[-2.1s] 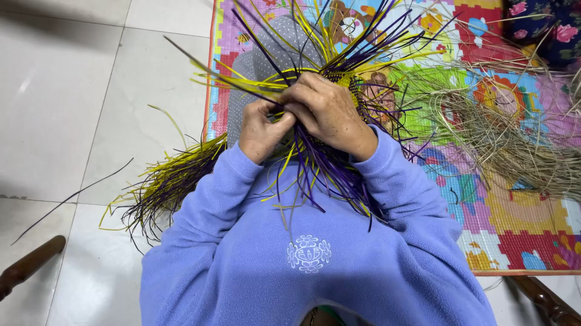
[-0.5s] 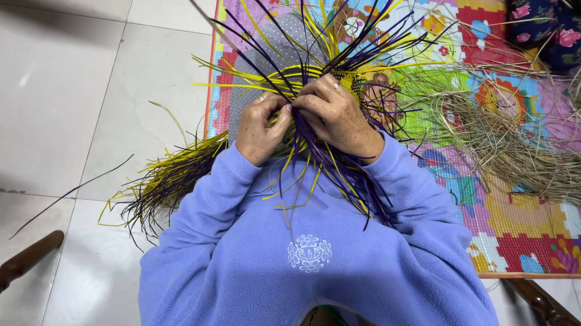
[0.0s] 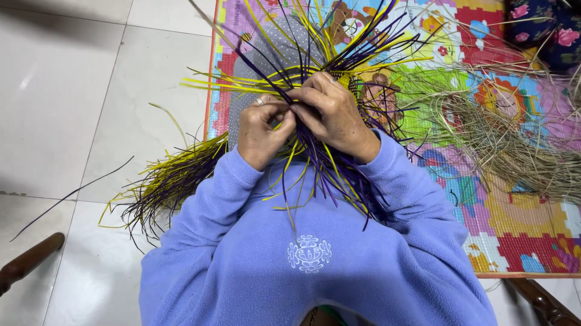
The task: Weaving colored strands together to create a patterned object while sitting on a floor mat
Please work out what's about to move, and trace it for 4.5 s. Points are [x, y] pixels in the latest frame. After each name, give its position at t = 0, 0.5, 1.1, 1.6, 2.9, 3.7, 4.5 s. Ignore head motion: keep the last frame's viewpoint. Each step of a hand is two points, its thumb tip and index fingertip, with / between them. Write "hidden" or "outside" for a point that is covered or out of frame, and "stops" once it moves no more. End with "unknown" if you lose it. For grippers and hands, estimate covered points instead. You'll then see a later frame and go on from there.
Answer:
yellow and purple woven piece: [330, 96] [330, 96] [332, 95] [333, 96] [311, 106] [325, 94] [325, 94]
left hand: [290, 112]/[290, 112] [288, 109]/[292, 106] [289, 110]/[288, 110] [302, 112]/[296, 108] [164, 143]/[161, 143] [118, 177]/[119, 172] [26, 142]/[27, 138]
right hand: [294, 104]/[290, 97] [302, 115]/[300, 115] [303, 109]/[308, 100] [299, 139]/[302, 123] [324, 128]/[328, 126] [404, 116]/[409, 116] [404, 106]/[411, 107]

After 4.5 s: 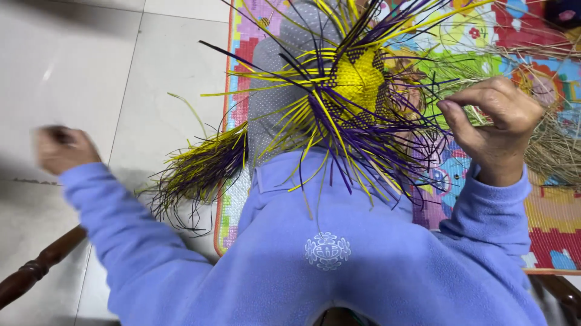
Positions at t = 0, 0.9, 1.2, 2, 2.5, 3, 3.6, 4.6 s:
single long purple strand: hidden hidden [373, 130] [343, 108] [356, 121] [371, 139] [293, 115] hidden
left hand: [59, 132]/[60, 128] [237, 74]/[235, 65] [282, 116]/[282, 119] [283, 120]/[283, 123] [285, 117]/[286, 117] [288, 129]/[288, 128] [229, 133]/[234, 138] [302, 99]/[304, 99]
right hand: [443, 97]/[452, 98] [353, 143]/[349, 141] [406, 132]/[404, 126] [400, 81]/[406, 73] [429, 107]/[423, 109] [437, 135]/[435, 125] [344, 92]/[345, 89] [323, 90]/[329, 91]

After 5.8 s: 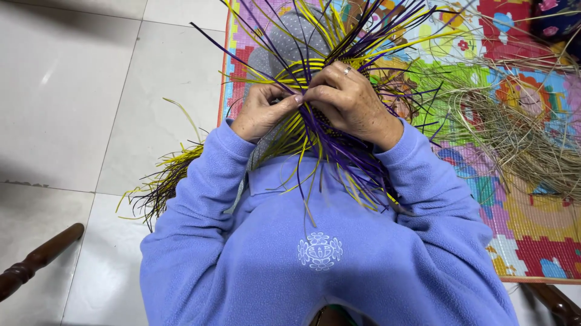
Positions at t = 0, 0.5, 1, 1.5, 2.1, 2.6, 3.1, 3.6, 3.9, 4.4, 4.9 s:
left hand: [299, 102]/[299, 100] [297, 106]/[300, 103] [290, 107]/[297, 100] [298, 106]/[300, 105] [295, 103]/[295, 103] [298, 100]/[298, 97] [296, 100]/[295, 102] [296, 107]/[287, 102] [291, 105]/[291, 105] [296, 98]/[294, 98] [296, 86]/[294, 96]
right hand: [310, 98]/[307, 97] [310, 104]/[312, 98] [305, 103]/[308, 98] [304, 102]/[308, 97] [302, 99]/[301, 97] [324, 95]/[331, 93] [324, 168]/[330, 168] [287, 115]/[289, 113] [284, 117]/[284, 114] [317, 136]/[328, 139] [298, 109]/[309, 90]

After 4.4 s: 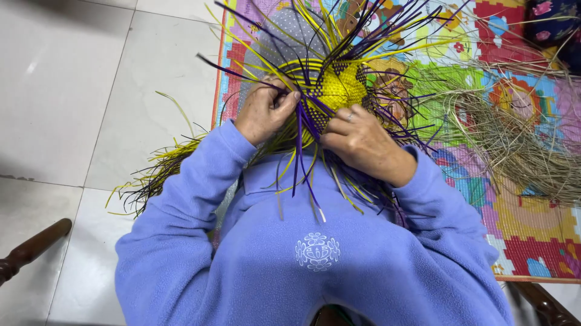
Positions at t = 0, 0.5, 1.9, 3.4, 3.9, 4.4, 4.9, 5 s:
yellow and purple woven piece: [338, 90] [338, 88] [350, 93] stops
left hand: [296, 97]/[293, 96] [297, 85]/[294, 95] [306, 103]/[304, 101] [308, 99]/[303, 101] [300, 108]/[304, 99] [291, 97]/[295, 104] [307, 96]/[304, 101] [307, 93]/[304, 98]
right hand: [318, 137]/[328, 140] [299, 108]/[310, 90] [315, 101]/[318, 90] [315, 101]/[317, 91] [316, 102]/[314, 93] [315, 100]/[313, 91] [312, 102]/[318, 95] [313, 102]/[318, 94]

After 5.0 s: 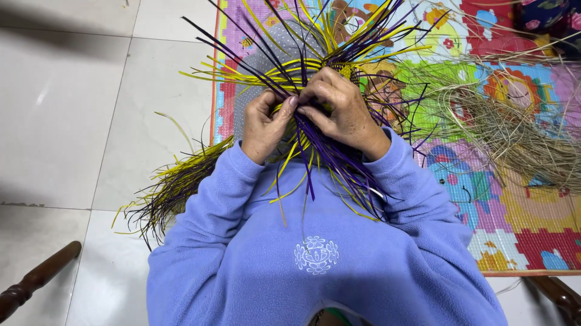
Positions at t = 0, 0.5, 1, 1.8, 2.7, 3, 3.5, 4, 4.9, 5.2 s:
left hand: [293, 100]/[291, 105] [287, 106]/[288, 109] [288, 106]/[288, 106] [284, 107]/[284, 106] [283, 108]/[285, 106] [285, 107]/[286, 105] [286, 108]/[283, 108] [285, 111]/[286, 106] [280, 113]/[277, 113] [278, 107]/[277, 111]
right hand: [298, 108]/[302, 100] [301, 112]/[298, 99] [301, 115]/[292, 101] [296, 112]/[288, 98] [296, 106]/[292, 108] [289, 97]/[287, 95] [283, 97]/[285, 95] [285, 103]/[283, 100] [297, 112]/[296, 111] [290, 111]/[291, 108]

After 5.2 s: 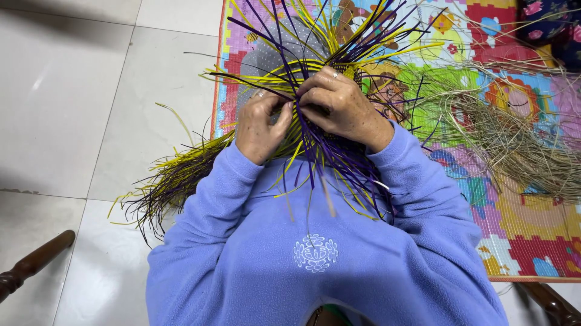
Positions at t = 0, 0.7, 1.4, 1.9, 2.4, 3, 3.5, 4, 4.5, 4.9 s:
yellow and purple woven piece: [334, 94] [335, 94] [338, 94] [337, 90] [323, 68] [328, 68] [325, 67] [326, 67] [325, 68] [328, 64]
left hand: [288, 103]/[286, 106] [291, 110]/[295, 105] [297, 111]/[297, 106] [296, 106]/[297, 105] [300, 115]/[299, 117] [297, 113]/[294, 108] [295, 108]/[296, 106] [292, 99]/[290, 108] [291, 96]/[290, 97] [298, 96]/[296, 106]
right hand: [300, 106]/[301, 104] [297, 100]/[295, 97] [300, 98]/[295, 97] [299, 145]/[322, 124] [334, 115]/[342, 118] [310, 115]/[308, 105] [303, 121]/[304, 106] [306, 114]/[318, 107] [304, 109]/[314, 110] [313, 104]/[311, 93]

